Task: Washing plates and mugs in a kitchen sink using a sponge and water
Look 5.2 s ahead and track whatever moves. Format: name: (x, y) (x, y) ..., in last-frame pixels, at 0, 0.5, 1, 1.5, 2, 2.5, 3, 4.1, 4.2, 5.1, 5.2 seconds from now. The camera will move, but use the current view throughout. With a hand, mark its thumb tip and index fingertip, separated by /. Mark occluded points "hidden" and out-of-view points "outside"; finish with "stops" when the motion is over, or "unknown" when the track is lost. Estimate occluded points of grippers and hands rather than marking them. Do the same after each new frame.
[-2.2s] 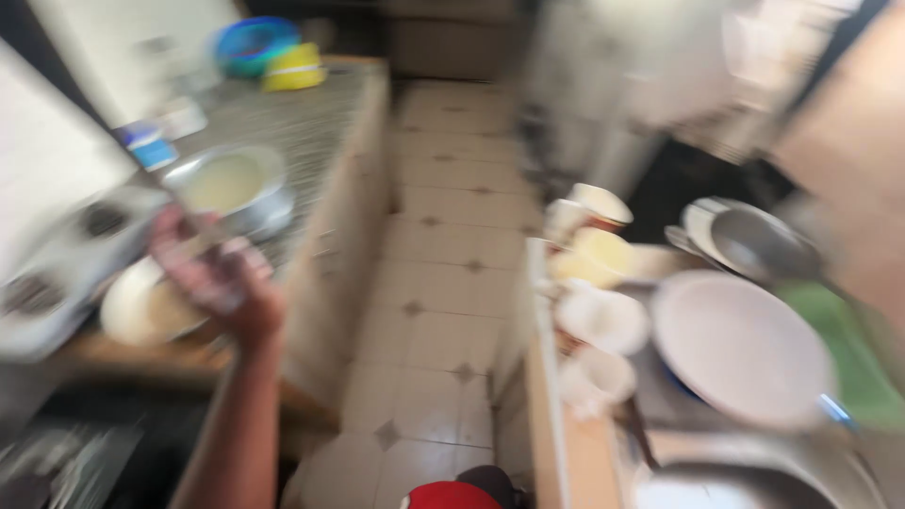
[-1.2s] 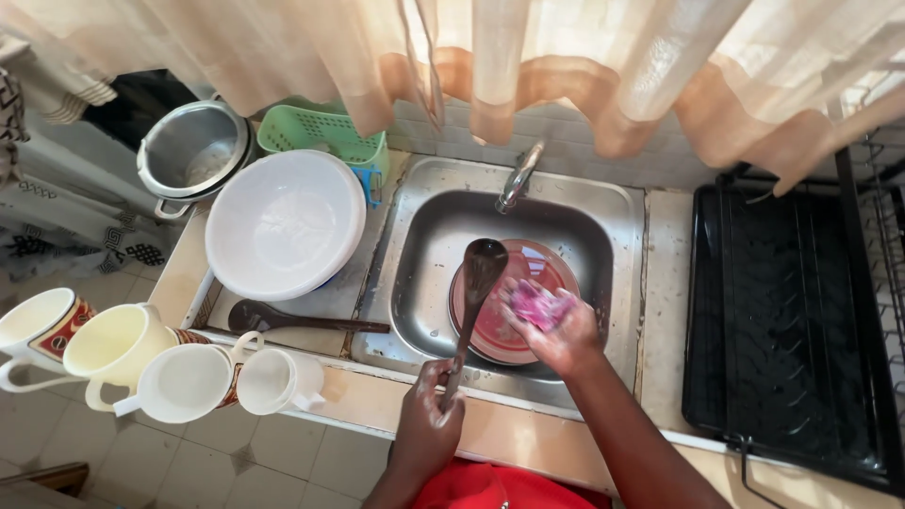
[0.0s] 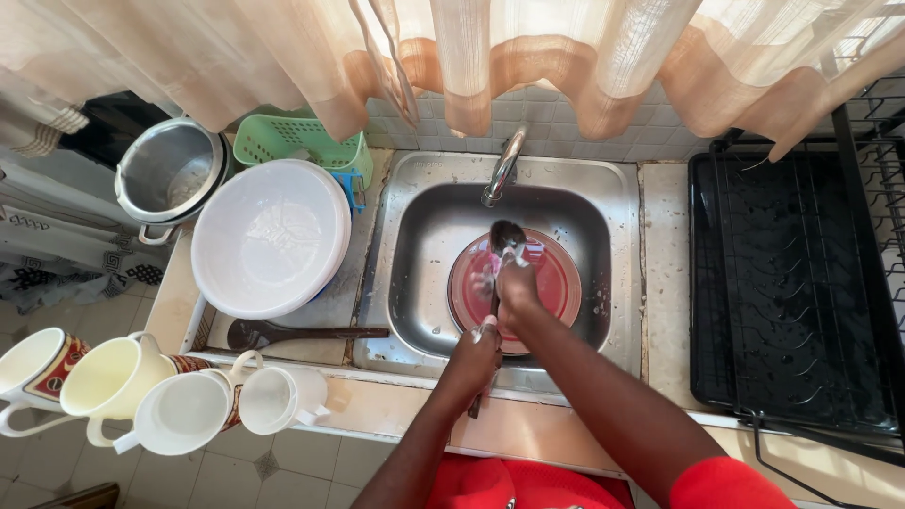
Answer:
black serving spoon: (492, 311) (492, 305) (487, 309) (467, 323) (465, 348) (453, 360) (437, 378) (474, 352) (473, 351) (485, 333) (486, 329)
pink sponge: (509, 257) (510, 247) (502, 246) (496, 241) (496, 256) (475, 271) (455, 333) (509, 268) (505, 269) (487, 298) (487, 289)
left hand: (488, 321)/(498, 354) (491, 321)/(499, 361) (487, 321)/(494, 344) (465, 335)/(459, 371) (458, 361)/(453, 403) (448, 368)/(437, 410) (438, 385)/(421, 423) (472, 368)/(467, 408) (473, 361)/(468, 399) (482, 356)/(490, 372) (485, 356)/(489, 364)
right hand: (508, 252)/(494, 265) (504, 245)/(488, 248) (486, 234)/(487, 245) (499, 248)/(488, 248) (511, 258)/(495, 257) (484, 269)/(485, 281) (438, 336)/(454, 346) (518, 280)/(509, 278) (507, 283)/(485, 269) (480, 284)/(477, 283) (489, 285)/(474, 264)

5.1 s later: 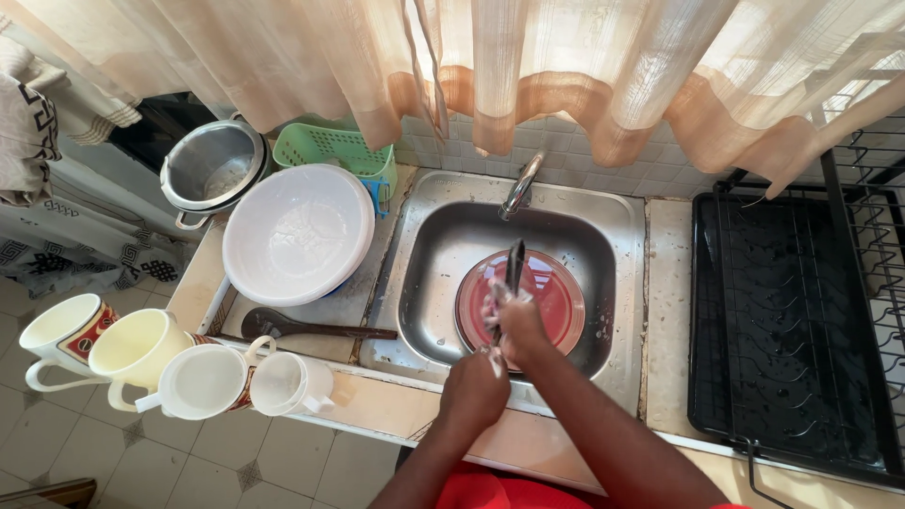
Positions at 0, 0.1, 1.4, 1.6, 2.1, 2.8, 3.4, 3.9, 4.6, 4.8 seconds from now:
black serving spoon: (498, 332) (499, 329) (499, 321) (499, 323) (493, 321) (480, 319) (483, 296) (500, 308) (503, 311) (508, 309)
pink sponge: (502, 301) (502, 293) (509, 285) (506, 287) (500, 289) (483, 339) (515, 354) (500, 321) (505, 293) (504, 293)
left hand: (493, 353)/(499, 371) (497, 354)/(499, 364) (489, 368)/(489, 359) (493, 351)/(497, 371) (483, 361)/(486, 377) (465, 265)/(478, 275) (449, 236)/(464, 244) (478, 253)/(490, 268) (503, 321)/(516, 345) (506, 321)/(517, 349)
right hand: (496, 287)/(493, 286) (505, 289)/(491, 269) (510, 260)/(501, 274) (515, 254)/(506, 274) (513, 257)/(493, 270) (491, 300)/(492, 321) (489, 315)/(489, 332) (494, 317)/(494, 335) (498, 281)/(500, 283) (513, 283)/(494, 296)

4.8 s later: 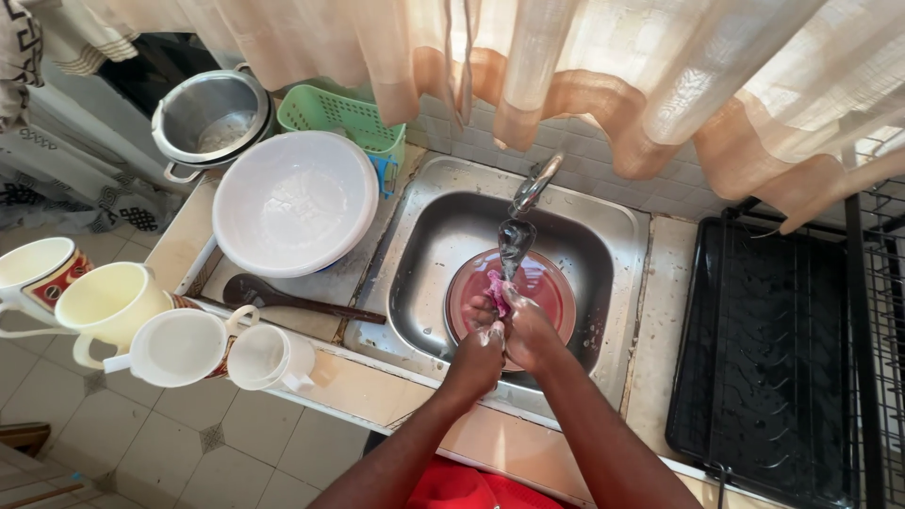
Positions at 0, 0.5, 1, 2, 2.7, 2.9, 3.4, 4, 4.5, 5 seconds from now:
black serving spoon: (502, 311) (504, 311) (510, 327) (507, 319) (504, 326) (505, 321) (491, 344) (489, 344) (490, 340) (462, 337)
pink sponge: (498, 293) (524, 279) (533, 266) (528, 273) (527, 263) (519, 265) (505, 277) (503, 295) (527, 258) (508, 265)
left hand: (498, 323)/(506, 353) (500, 332)/(507, 352) (507, 346)/(507, 364) (500, 338)/(510, 362) (499, 347)/(505, 366) (498, 346)/(501, 368) (497, 319)/(499, 343) (495, 327)/(502, 348) (497, 333)/(498, 355) (470, 335)/(460, 353)
right hand: (508, 284)/(487, 295) (526, 265)/(511, 262) (535, 255)/(525, 254) (523, 267)/(511, 263) (525, 262)/(517, 256) (516, 257)/(500, 254) (515, 270)/(506, 275) (516, 286)/(491, 299) (525, 256)/(518, 263) (507, 259)/(504, 259)

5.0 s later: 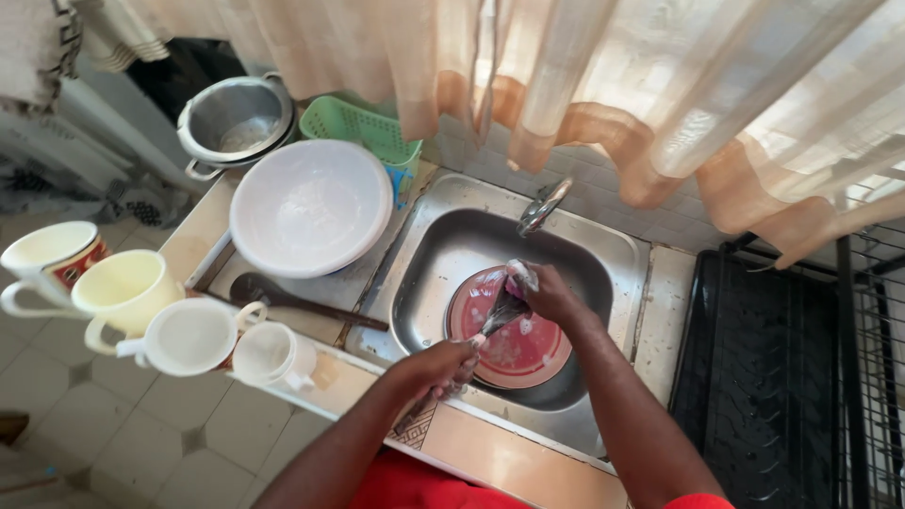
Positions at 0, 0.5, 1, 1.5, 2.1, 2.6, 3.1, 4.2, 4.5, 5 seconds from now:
black serving spoon: (470, 348) (437, 363) (422, 377) (441, 387) (465, 379) (458, 367) stops
pink sponge: (516, 281) (493, 319) (470, 349) (485, 322) (525, 296) (519, 308) (509, 306) (531, 337) (536, 335) (493, 304)
left hand: (478, 346)/(467, 363) (449, 355)/(437, 380) (453, 374)/(438, 386) (460, 386)/(442, 388) (478, 368)/(470, 389) (474, 352)/(472, 374) (473, 350)/(476, 362) (466, 353)/(476, 370) stops
right hand: (516, 275)/(513, 275) (482, 308)/(478, 309) (458, 352)/(472, 362) (474, 318)/(483, 331) (531, 280)/(522, 302) (528, 294)/(529, 293) (520, 296)/(500, 289) (510, 319)/(523, 322) (529, 305)/(541, 319) (496, 301)/(513, 302)

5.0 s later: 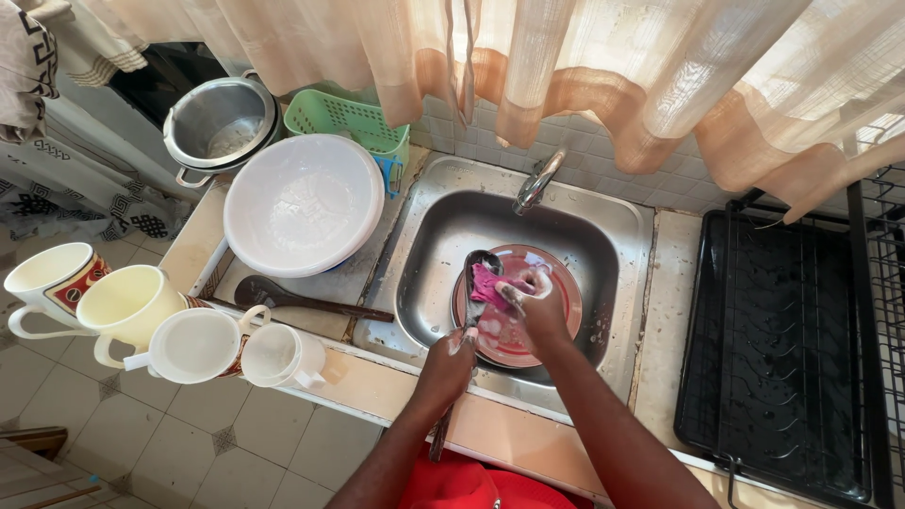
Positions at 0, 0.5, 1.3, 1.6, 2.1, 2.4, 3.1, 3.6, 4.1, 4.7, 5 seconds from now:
black serving spoon: (461, 351) (467, 352) (502, 336) (499, 310) (507, 322) (510, 327) (514, 332) (515, 324) (511, 330) (498, 338) (492, 343)
pink sponge: (492, 286) (497, 287) (533, 266) (499, 294) (530, 261) (527, 265) (539, 260) (542, 256) (538, 251) (535, 251) (524, 255)
left hand: (470, 336)/(481, 356) (474, 334)/(484, 364) (487, 354)/(483, 392) (484, 339)/(485, 374) (493, 347)/(492, 383) (495, 353)/(494, 388) (499, 354)/(498, 393) (499, 356)/(493, 398) (496, 361)/(485, 397) (480, 361)/(473, 402) (494, 342)/(500, 367)
right hand: (494, 283)/(512, 282) (500, 281)/(500, 282) (541, 258)/(522, 259) (505, 285)/(490, 304) (538, 253)/(514, 262) (530, 267)/(522, 262) (541, 257)/(533, 256) (543, 260)/(518, 263) (537, 258)/(523, 257) (534, 248)/(531, 234) (524, 257)/(515, 257)

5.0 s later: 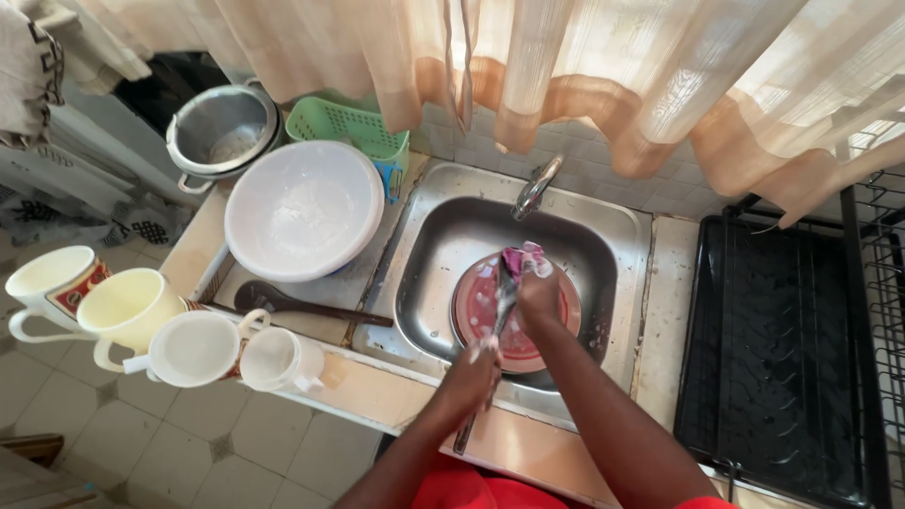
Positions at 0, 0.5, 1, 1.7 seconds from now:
black serving spoon: (491, 348) (487, 338) (466, 349) (446, 364)
pink sponge: (522, 260) (506, 277) (506, 264) (503, 270)
left hand: (492, 347)/(499, 372) (490, 324)/(504, 364) (470, 342)/(480, 369) (454, 351)/(459, 383)
right hand: (521, 263)/(512, 263) (504, 278)/(498, 278) (504, 265)/(507, 266) (508, 281)/(501, 260)

